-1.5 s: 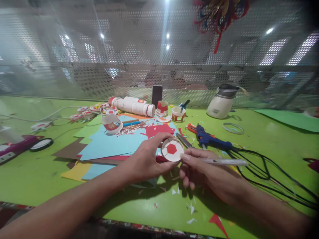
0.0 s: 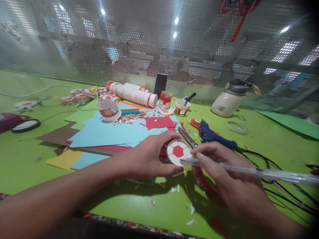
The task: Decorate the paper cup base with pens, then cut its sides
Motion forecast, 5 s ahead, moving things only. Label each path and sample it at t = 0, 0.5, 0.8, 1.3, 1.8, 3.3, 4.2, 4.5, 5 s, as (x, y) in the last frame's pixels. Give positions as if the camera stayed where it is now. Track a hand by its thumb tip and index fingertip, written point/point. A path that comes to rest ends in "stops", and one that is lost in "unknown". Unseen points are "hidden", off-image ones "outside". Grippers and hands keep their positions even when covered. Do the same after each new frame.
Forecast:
paper cup base with red hexagon: (178, 153) (179, 153) (179, 153) (179, 153) (178, 153) (179, 153) (178, 155) (177, 163) (175, 172)
clear plastic pen: (247, 171) (245, 171) (246, 171) (247, 172) (248, 171) (248, 172) (251, 171) (254, 163) (237, 164)
left hand: (181, 170)/(185, 147) (182, 170)/(187, 147) (181, 170)/(186, 147) (181, 170)/(186, 147) (182, 170)/(185, 147) (183, 171)/(185, 147) (182, 170)/(185, 149) (180, 181)/(184, 159) (175, 186)/(174, 169)
right hand: (195, 154)/(191, 161) (193, 155)/(194, 165) (192, 155)/(194, 165) (192, 155)/(193, 165) (192, 155)/(193, 165) (192, 154)/(193, 167) (190, 157)/(190, 163) (198, 151)/(200, 158) (193, 150)/(189, 144)

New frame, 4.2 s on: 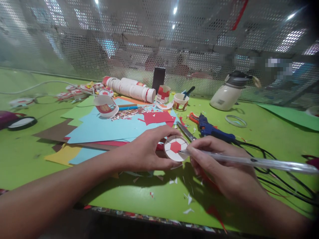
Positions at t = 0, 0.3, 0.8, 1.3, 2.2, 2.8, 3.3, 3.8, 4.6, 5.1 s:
paper cup base with red hexagon: (176, 148) (175, 157) (173, 165) (168, 165) stops
clear plastic pen: (247, 161) (250, 153) (234, 155) (220, 154) (217, 183) (219, 183) (219, 182) (220, 182) (219, 181) (215, 159)
left hand: (180, 163)/(182, 142) (177, 173)/(182, 153) (173, 178)/(172, 163) (171, 184)/(173, 159) (171, 181)/(168, 166) stops
right hand: (187, 150)/(188, 156) (195, 143)/(197, 151) (190, 143)/(186, 137) (185, 158)/(185, 166) (182, 175)/(180, 177) (181, 175)/(179, 177) (183, 173)/(182, 179) (182, 174)/(180, 177) (182, 172)/(180, 174) (182, 169)/(180, 172)

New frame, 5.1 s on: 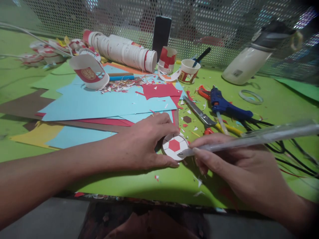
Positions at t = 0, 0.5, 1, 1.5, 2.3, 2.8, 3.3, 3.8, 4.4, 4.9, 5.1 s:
clear plastic pen: (247, 141) (241, 144) (241, 146) (242, 145) (241, 146) (243, 145) (243, 145) (243, 144) (257, 135) (268, 131) (259, 133)
left hand: (178, 162)/(176, 145) (178, 161)/(175, 145) (177, 162)/(177, 143) (178, 162)/(175, 145) (178, 160)/(175, 145) (178, 161)/(178, 144) (177, 162)/(179, 143) (178, 162)/(179, 144) (177, 160)/(184, 136) (182, 170)/(189, 115) (179, 160)/(190, 114)
right hand: (194, 151)/(191, 154) (194, 151)/(188, 151) (193, 152)/(190, 157) (193, 153)/(192, 162) (192, 154)/(189, 157) (193, 153)/(190, 158) (193, 154)/(190, 159) (191, 153)/(189, 159) (199, 143)/(201, 159) (216, 136)/(210, 137) (208, 140)/(206, 144)

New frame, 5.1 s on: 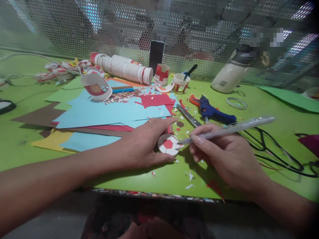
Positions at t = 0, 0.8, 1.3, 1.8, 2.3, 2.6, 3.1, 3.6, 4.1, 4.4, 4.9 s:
clear plastic pen: (227, 131) (218, 139) (217, 140) (217, 140) (218, 141) (218, 140) stops
left hand: (173, 158)/(180, 119) (169, 158)/(179, 121) (169, 156)/(180, 121) (169, 156)/(181, 126) (169, 156)/(180, 123) (170, 156)/(180, 124) (169, 157)/(180, 125) (169, 157)/(180, 125) stops
right hand: (193, 138)/(192, 143) (187, 141)/(184, 147) (184, 144)/(182, 150) stops

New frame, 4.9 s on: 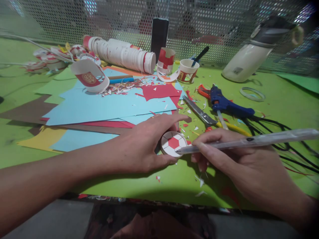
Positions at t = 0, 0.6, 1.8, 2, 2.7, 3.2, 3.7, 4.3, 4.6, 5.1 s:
clear plastic pen: (247, 142) (246, 142) (245, 144) (245, 145) (248, 144) (250, 143) (250, 144) (282, 132) (276, 130) (297, 131)
left hand: (175, 159)/(191, 124) (175, 156)/(192, 120) (176, 157)/(199, 124) (176, 157)/(200, 125) (175, 156)/(201, 125) (175, 157)/(202, 125) (174, 156)/(202, 125) (172, 156)/(197, 121) (176, 159)/(193, 115) (177, 158)/(198, 113)
right hand: (196, 145)/(195, 154) (197, 145)/(196, 152) (198, 147)/(196, 156) (198, 148)/(195, 157) (198, 148)/(196, 158) (199, 146)/(197, 157) (199, 147)/(196, 156) (225, 130)/(216, 136) (226, 129)/(216, 132) (242, 114)/(220, 107)

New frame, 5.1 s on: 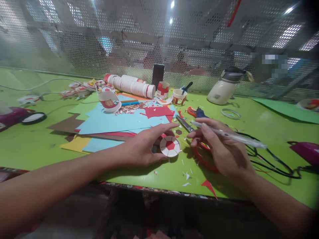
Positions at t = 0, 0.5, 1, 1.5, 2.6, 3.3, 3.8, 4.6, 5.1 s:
paper cup base with red hexagon: (170, 146) (176, 143) (174, 143) (172, 139) (165, 118) (163, 124) (160, 119) (166, 138) (165, 138)
clear plastic pen: (228, 135) (216, 155) (215, 155) (213, 153) (205, 148) (200, 148) (199, 172) (196, 144) (195, 132)
left hand: (169, 157)/(180, 126) (172, 155)/(188, 121) (174, 159)/(181, 117) (169, 147)/(180, 121) (171, 126)/(168, 98) (169, 131)/(167, 104) (162, 128)/(161, 114) (169, 147)/(168, 133) (170, 149)/(169, 135)
right hand: (202, 126)/(194, 122) (184, 144)/(181, 147) (184, 142)/(183, 154) (187, 141)/(181, 150) (184, 144)/(179, 138) (186, 144)/(181, 137) (182, 158)/(175, 146) unknown

